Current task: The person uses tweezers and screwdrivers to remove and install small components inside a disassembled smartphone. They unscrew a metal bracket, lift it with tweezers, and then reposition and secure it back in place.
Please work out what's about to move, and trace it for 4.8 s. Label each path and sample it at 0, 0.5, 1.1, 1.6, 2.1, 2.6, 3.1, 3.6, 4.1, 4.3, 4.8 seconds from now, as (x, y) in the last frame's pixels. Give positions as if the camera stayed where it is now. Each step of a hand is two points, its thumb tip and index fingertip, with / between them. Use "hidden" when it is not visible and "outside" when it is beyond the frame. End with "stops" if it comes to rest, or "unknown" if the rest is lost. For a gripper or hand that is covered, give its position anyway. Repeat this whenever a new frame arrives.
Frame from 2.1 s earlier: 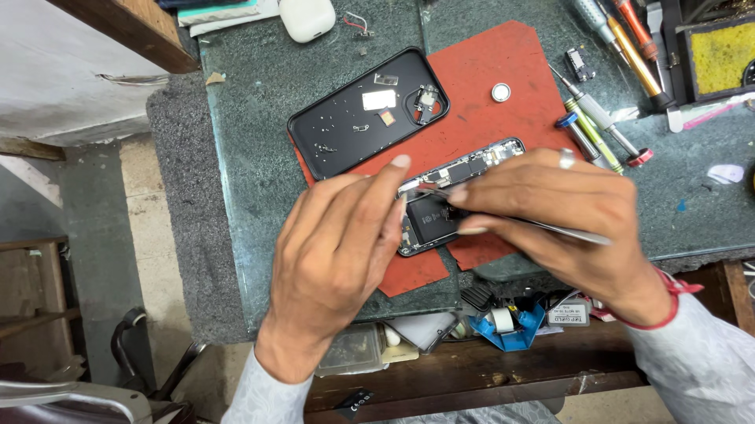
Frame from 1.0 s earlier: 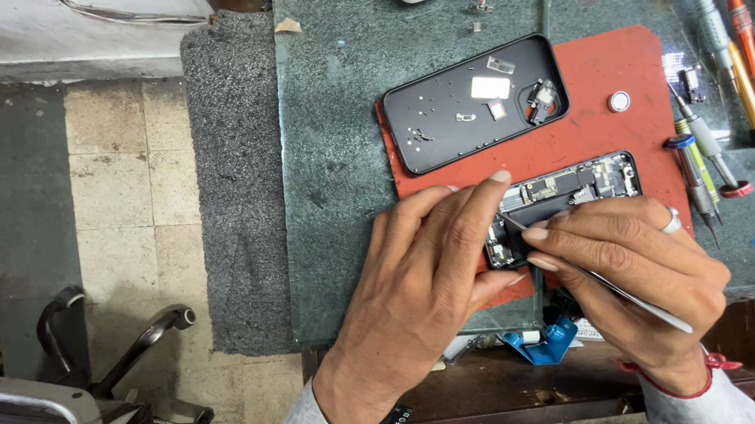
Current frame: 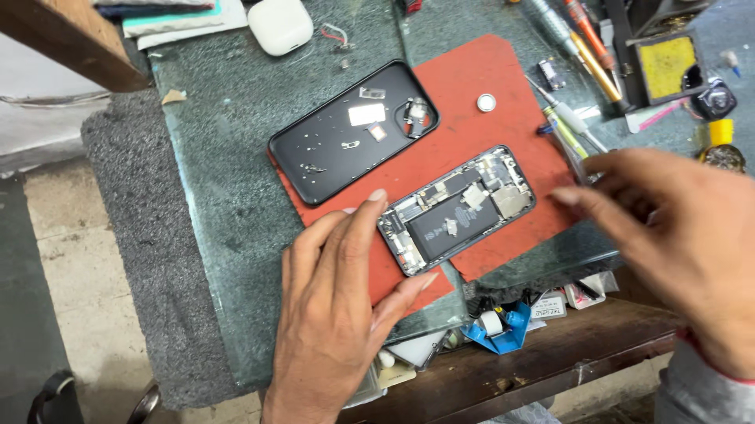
metal tweezers: (537, 217) (539, 191) stops
blue-capped screwdriver: (569, 159) (573, 157) (534, 150) (437, 194) (412, 207) (416, 196) (408, 219) (418, 205) (455, 179) (443, 173) (464, 194)
left hand: (429, 282)/(374, 195) (432, 287)/(360, 192) (425, 277)/(384, 210) (424, 279)/(385, 225) (425, 280)/(380, 222) (424, 277)/(381, 220) (422, 278)/(382, 222) (421, 279)/(381, 220) (418, 276)/(372, 215) (382, 244)/(356, 202) (367, 238)/(357, 214)
right hand: (567, 195)/(584, 169) (585, 174)/(594, 152) (509, 182)/(553, 98) (432, 208)/(440, 138) (421, 201)/(404, 173) (448, 199)/(406, 163) (437, 193)/(393, 172) (435, 206)/(404, 159) (445, 185)/(474, 119) (434, 181)/(466, 118) (445, 201)/(485, 138)

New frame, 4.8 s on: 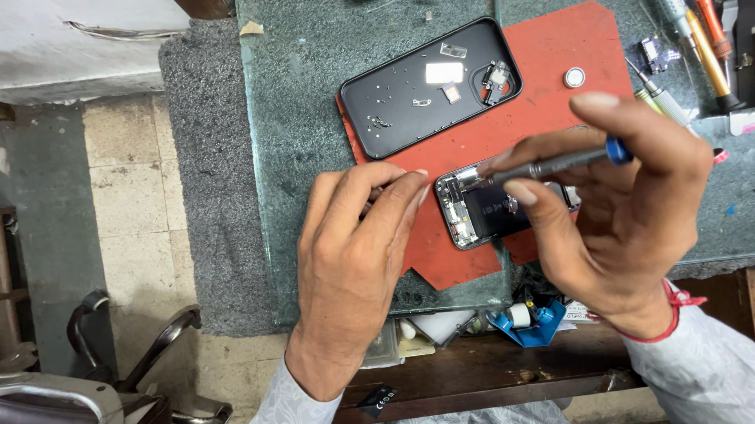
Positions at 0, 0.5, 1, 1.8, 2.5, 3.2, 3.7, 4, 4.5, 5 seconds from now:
blue-capped screwdriver: (549, 166) (518, 192) (544, 239) (536, 246) (555, 242) (471, 113) (460, 108) (467, 110) (492, 131) (484, 129)
left hand: (426, 201)/(421, 174) (424, 217)/(419, 174) (437, 225)/(448, 176) (438, 232)/(450, 178) (449, 252)/(452, 208) (468, 265)/(460, 245) (475, 269)/(463, 246) (487, 273)/(473, 248) (491, 276)/(475, 253) (492, 277)/(475, 253)
right hand: (519, 173)/(593, 104) (492, 197)/(547, 146) (523, 237)/(584, 213) (520, 242)/(567, 244) (548, 236)/(587, 239) (467, 121)/(460, 39) (457, 119)/(424, 27) (470, 118)/(447, 23) (486, 133)/(513, 57) (475, 134)/(496, 55)

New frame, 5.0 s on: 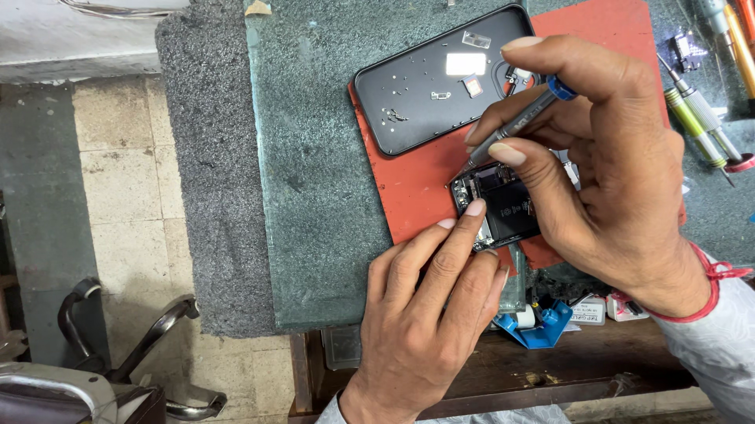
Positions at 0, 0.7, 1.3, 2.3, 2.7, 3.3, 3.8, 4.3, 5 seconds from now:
blue-capped screwdriver: (512, 128) (639, 202) (610, 252) (620, 266) (618, 266) (660, 247) (664, 235) (662, 236) (664, 242)
left hand: (506, 281)/(489, 256) (500, 272)/(487, 254) (490, 270)/(480, 256) (490, 273)/(483, 257) (492, 274)/(483, 259) (511, 279)/(482, 255) (452, 261)/(435, 219) (420, 251)/(399, 174) (453, 270)/(434, 186)
right hand: (500, 132)/(534, 48) (639, 203)/(713, 158) (598, 249)/(685, 219) (603, 261)/(699, 220) (604, 259)/(700, 219) (648, 245)/(743, 218) (657, 241)/(754, 204) (652, 236)/(747, 211) (651, 240)/(744, 214)

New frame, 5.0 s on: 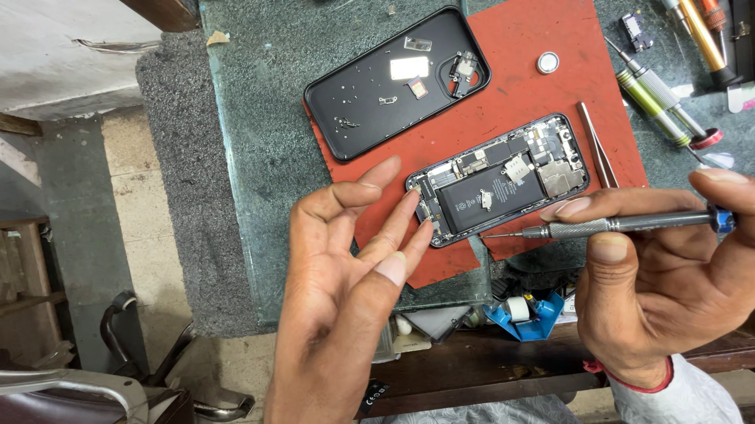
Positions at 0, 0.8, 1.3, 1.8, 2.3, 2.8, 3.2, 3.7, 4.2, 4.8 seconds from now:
metal tweezers: (599, 159) (599, 159) (586, 134) (323, 213) (328, 268) (327, 187) (343, 180) (346, 176) (347, 173) (358, 171)
blue-capped screwdriver: (613, 225) outside outside outside (749, 178) (707, 190) (696, 188) (692, 189) (620, 215) (520, 213)
left hand: (390, 264)/(368, 186) (610, 234)/(609, 217) (676, 211)/(637, 209) (341, 214)/(314, 189) (358, 262)/(360, 227) (356, 185)/(370, 173) (377, 183)/(384, 175) (377, 181)/(386, 175) (383, 179)/(387, 171) (385, 181)/(388, 168)
right hand: (603, 224)/(686, 191) outside outside outside outside/(734, 185) (723, 209)/(689, 200) (708, 202)/(680, 207) (700, 198)/(674, 212) (621, 209)/(713, 183) (519, 206)/(575, 180)

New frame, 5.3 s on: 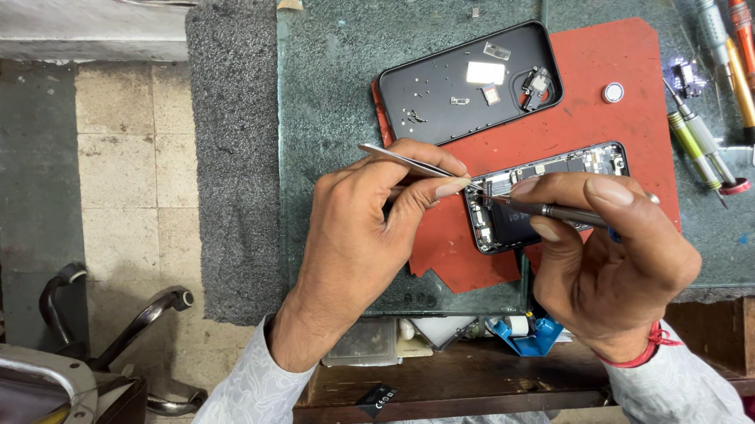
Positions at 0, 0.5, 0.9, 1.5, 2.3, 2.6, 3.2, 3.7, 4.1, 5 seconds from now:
metal tweezers: (420, 166) (421, 167) (422, 167) (421, 168) (420, 168) (418, 169) (417, 169) (415, 171) (403, 169) (415, 179)
blue-capped screwdriver: (558, 212) (558, 208) (557, 206) (528, 191) (519, 193) (505, 198) (510, 197) (563, 193) (577, 162) (565, 183)
right hand: (544, 205)/(605, 182) (544, 203)/(606, 183) (544, 203)/(606, 178) (521, 193)/(561, 143) (545, 191)/(541, 162) (537, 198)/(536, 173) (545, 185)/(532, 170) (532, 190)/(593, 124) (559, 191)/(538, 175) (504, 214)/(505, 180)

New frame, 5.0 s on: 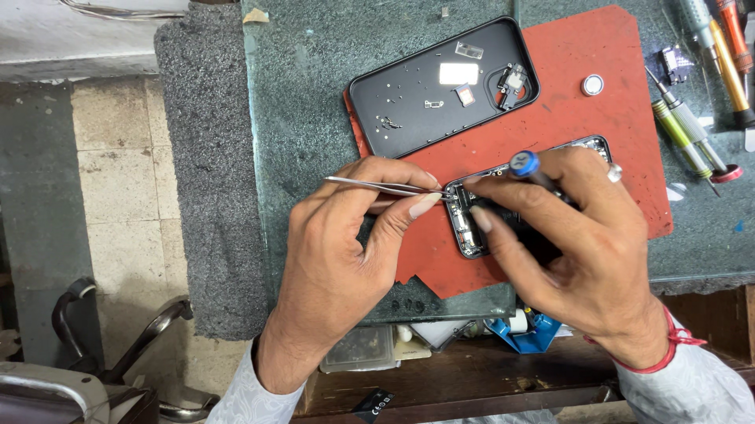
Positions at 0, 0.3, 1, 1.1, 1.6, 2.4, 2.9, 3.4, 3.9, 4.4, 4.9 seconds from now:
metal tweezers: (389, 187) (386, 188) (389, 192) (390, 193) (394, 192) (394, 191) (398, 192) (394, 193) (383, 193) (366, 184) (388, 217)
blue-capped screwdriver: (543, 183) (648, 148) (652, 163) (650, 160) (659, 149) (553, 154) (550, 153) (618, 153) (646, 40) (543, 59) (549, 73)
small square metal SIM reader: hidden hidden (554, 182) (555, 181) (564, 184) (485, 187) (484, 185) (532, 183) (544, 193) stops
black phone case holding small parts: (444, 90) (444, 90) (444, 90) (444, 90) (444, 90) (444, 90) (444, 90) (444, 90) (444, 90) (444, 90) (447, 105)
left hand: (429, 197)/(423, 186) (429, 194)/(424, 188) (431, 197)/(424, 192) (432, 198)/(424, 193) (434, 199)/(427, 190) (434, 200)/(425, 189) (438, 199)/(428, 188) (436, 201)/(428, 192) (421, 190)/(411, 183) (402, 176)/(389, 170) (419, 202)/(414, 196)
right hand: (484, 216)/(482, 182) (560, 190)/(567, 162) (553, 204)/(583, 165) (555, 204)/(579, 168) (570, 208)/(585, 162) (503, 207)/(493, 169) (504, 205)/(494, 168) (548, 205)/(552, 165) (625, 73)/outside (543, 62)/(547, 39) (538, 78)/(547, 61)

